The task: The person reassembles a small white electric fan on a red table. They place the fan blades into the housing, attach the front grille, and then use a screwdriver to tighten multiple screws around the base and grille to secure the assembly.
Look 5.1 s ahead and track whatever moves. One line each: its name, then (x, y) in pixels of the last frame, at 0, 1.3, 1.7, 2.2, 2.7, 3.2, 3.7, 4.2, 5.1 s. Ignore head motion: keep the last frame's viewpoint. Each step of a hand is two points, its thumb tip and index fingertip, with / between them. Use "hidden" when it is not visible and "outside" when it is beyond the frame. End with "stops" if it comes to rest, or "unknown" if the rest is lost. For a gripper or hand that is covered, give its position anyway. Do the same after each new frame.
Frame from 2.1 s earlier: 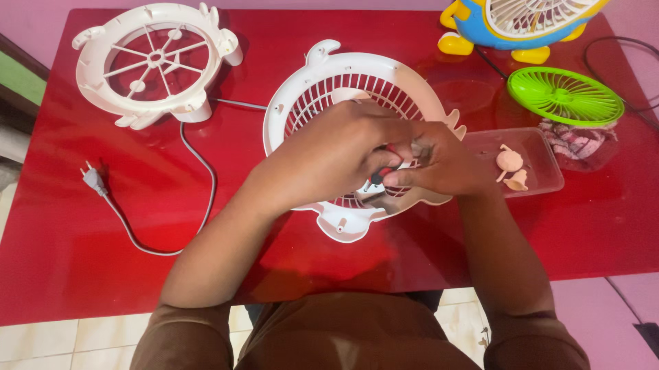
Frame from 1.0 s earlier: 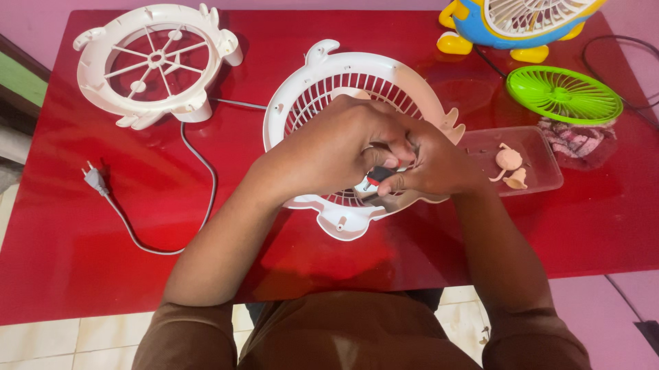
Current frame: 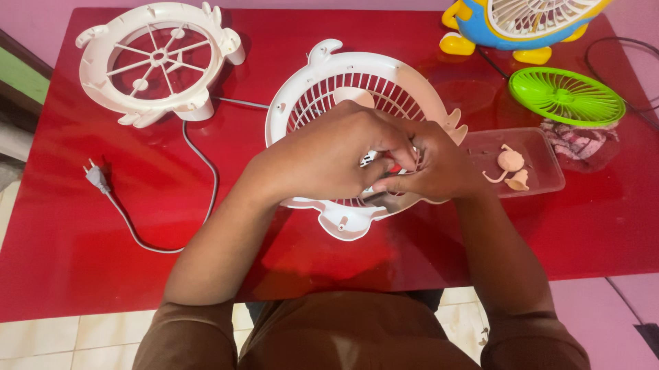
white front grille with duck face: (159, 59) (159, 59) (159, 59) (159, 59) (159, 59) (141, 56) outside outside (358, 97)
red and black screwdriver: (391, 168) (381, 174) (381, 171) (514, 66) (457, 109) (465, 106) (433, 82) (410, 105) (474, 129)
left hand: (385, 165)/(411, 166) (387, 163)/(398, 146) (387, 167)/(394, 152) (291, 123)/(272, 99) (172, 81)/(145, 84) (126, 101)/(87, 78) outside (392, 88)/outside (273, 75)/(241, 26)
right hand: (381, 192)/(369, 138) (390, 189)/(371, 138) (386, 187)/(380, 162) (501, 73)/(495, 84) (432, 122)/(444, 129) (441, 113)/(453, 117) (381, 80)/(405, 90) (384, 99)/(391, 73) (443, 136)/(462, 129)

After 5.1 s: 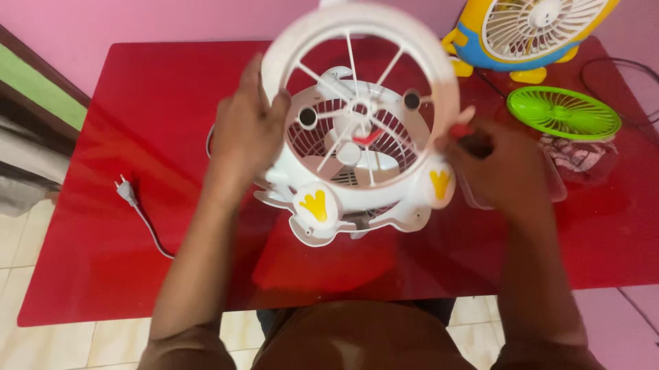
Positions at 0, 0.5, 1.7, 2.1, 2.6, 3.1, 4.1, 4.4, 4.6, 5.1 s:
white fan body with blades and rear cage: (350, 157) (350, 157) (334, 152) (339, 150) (344, 148) (357, 69) (342, 146) (342, 149) (341, 151) (364, 133)
white front grille with duck face: (359, 109) (347, 141) (329, 144) (332, 142) (338, 143) (355, 114) hidden hidden hidden hidden
red and black screwdriver: (472, 141) (445, 164) (443, 157) (444, 157) (449, 149) (455, 132) (417, 176) (421, 180) (476, 147) (481, 150)
left hand: (284, 93)/(256, 51) (286, 121)/(268, 115) (284, 123)/(263, 125) (281, 118)/(265, 126) (284, 118)/(286, 136) (300, 141)/(273, 92) (275, 158)/(273, 149) (272, 160)/(272, 153) (275, 177)/(275, 157) (300, 172)/(305, 152)
right hand: (442, 148)/(460, 141) (417, 161)/(434, 162) (415, 154)/(424, 155) (416, 156)/(424, 150) (418, 151)/(431, 154) (420, 139)/(443, 97) (422, 157)/(410, 140) (426, 161)/(412, 143) (469, 154)/(477, 148) (469, 161)/(476, 148)

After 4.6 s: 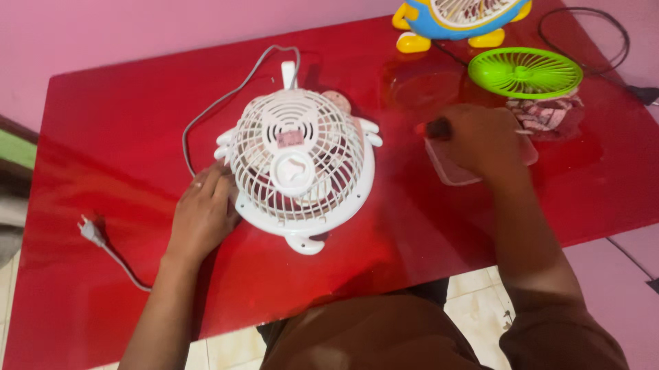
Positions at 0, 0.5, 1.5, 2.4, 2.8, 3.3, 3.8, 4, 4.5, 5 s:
white fan body with blades and rear cage: (299, 159) (321, 134) (334, 136) (334, 136) (334, 136) (334, 136) (334, 136) (334, 136) (326, 133) (327, 135)
red and black screwdriver: (437, 129) (445, 129) (448, 130) (455, 127) (454, 129) (458, 129) (459, 131) (459, 133) (363, 201) (374, 181)
left hand: (235, 198)/(231, 178) (263, 186)/(263, 165) (259, 86)/(259, 78) (250, 110)/(253, 91) (256, 107)/(264, 100) (254, 147)/(258, 139) (257, 159)/(255, 153) (257, 162)/(258, 155) (320, 219)/(321, 208) (305, 205)/(304, 198)
right hand: (431, 138)/(439, 129) (434, 142)/(440, 127) (439, 142)/(439, 124) (440, 137)/(456, 131) (438, 137)/(453, 132) (443, 139)/(458, 136) (447, 139)/(461, 137) (446, 140)/(460, 139) (339, 216)/(348, 205) (352, 196)/(359, 184)

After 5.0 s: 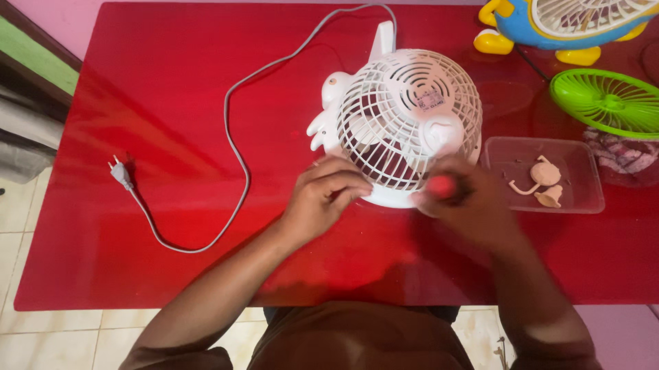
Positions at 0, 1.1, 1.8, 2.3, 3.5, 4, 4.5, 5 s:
white fan body with blades and rear cage: (407, 125) (409, 124) (404, 123) (388, 120) (385, 119) (384, 121) (385, 120) (346, 121)
red and black screwdriver: (448, 188) (542, 154) (517, 157) (428, 212) (414, 204) (426, 212) (454, 205) (413, 221)
left hand: (368, 195)/(370, 188) (366, 199)/(371, 191) (358, 193)/(359, 185) (332, 187)/(332, 177) (336, 186)/(330, 176) (335, 186)/(329, 176) (399, 248)/(428, 224) (357, 194)/(334, 206)
right hand: (419, 198)/(430, 187) (524, 168)/(535, 152) (500, 171)/(517, 162) (425, 220)/(418, 199) (409, 213)/(414, 201) (420, 225)/(405, 200) (451, 225)/(444, 197) (423, 234)/(415, 211)

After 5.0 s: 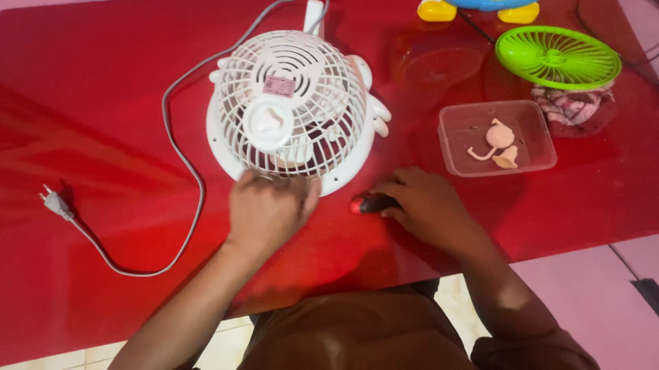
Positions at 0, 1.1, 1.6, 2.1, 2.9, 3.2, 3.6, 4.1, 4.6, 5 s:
white fan body with blades and rear cage: (293, 111) (280, 114) (279, 116) (274, 116) (275, 117) (280, 113) (283, 115) (273, 118) stops
left hand: (314, 185)/(294, 200) (291, 169)/(284, 156) (274, 144)/(239, 108) (303, 170)/(256, 108) (313, 174)/(250, 110) (309, 171)/(250, 111) (316, 165)/(251, 108) (269, 170)/(225, 95) (262, 174)/(232, 98) (263, 173)/(236, 96)
right hand: (386, 214)/(376, 193) (453, 149)/(462, 143) (358, 181)/(357, 171) (340, 188)/(335, 179) (387, 145)/(390, 139) (465, 149)/(471, 141) (449, 144)/(459, 138) (451, 141)/(461, 133) (403, 148)/(404, 142) (359, 170)/(355, 158)

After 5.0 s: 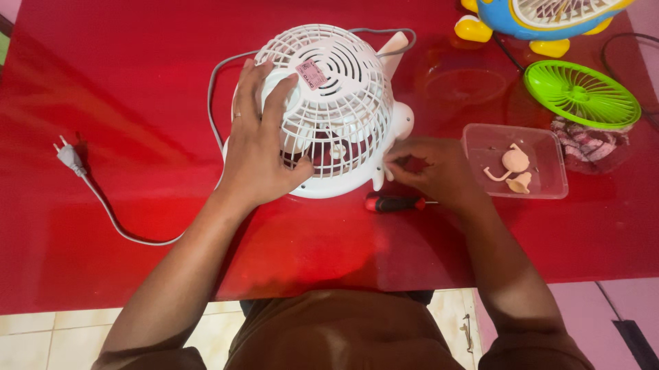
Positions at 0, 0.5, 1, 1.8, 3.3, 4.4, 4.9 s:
white fan body with blades and rear cage: (317, 106) (319, 104) (324, 95) (325, 98) (328, 96) (328, 100) (329, 103)
left hand: (301, 158)/(292, 78) (291, 158)/(291, 90) (289, 161)/(281, 95) (273, 143)/(283, 79) (329, 170)/(275, 85) (325, 175)/(284, 84) (325, 169)/(278, 87)
right hand: (392, 167)/(390, 155) (397, 170)/(395, 155) (406, 163)/(409, 150) (409, 164)/(410, 156) (395, 179)/(400, 167) (390, 187)/(394, 177) (400, 189)/(403, 176)

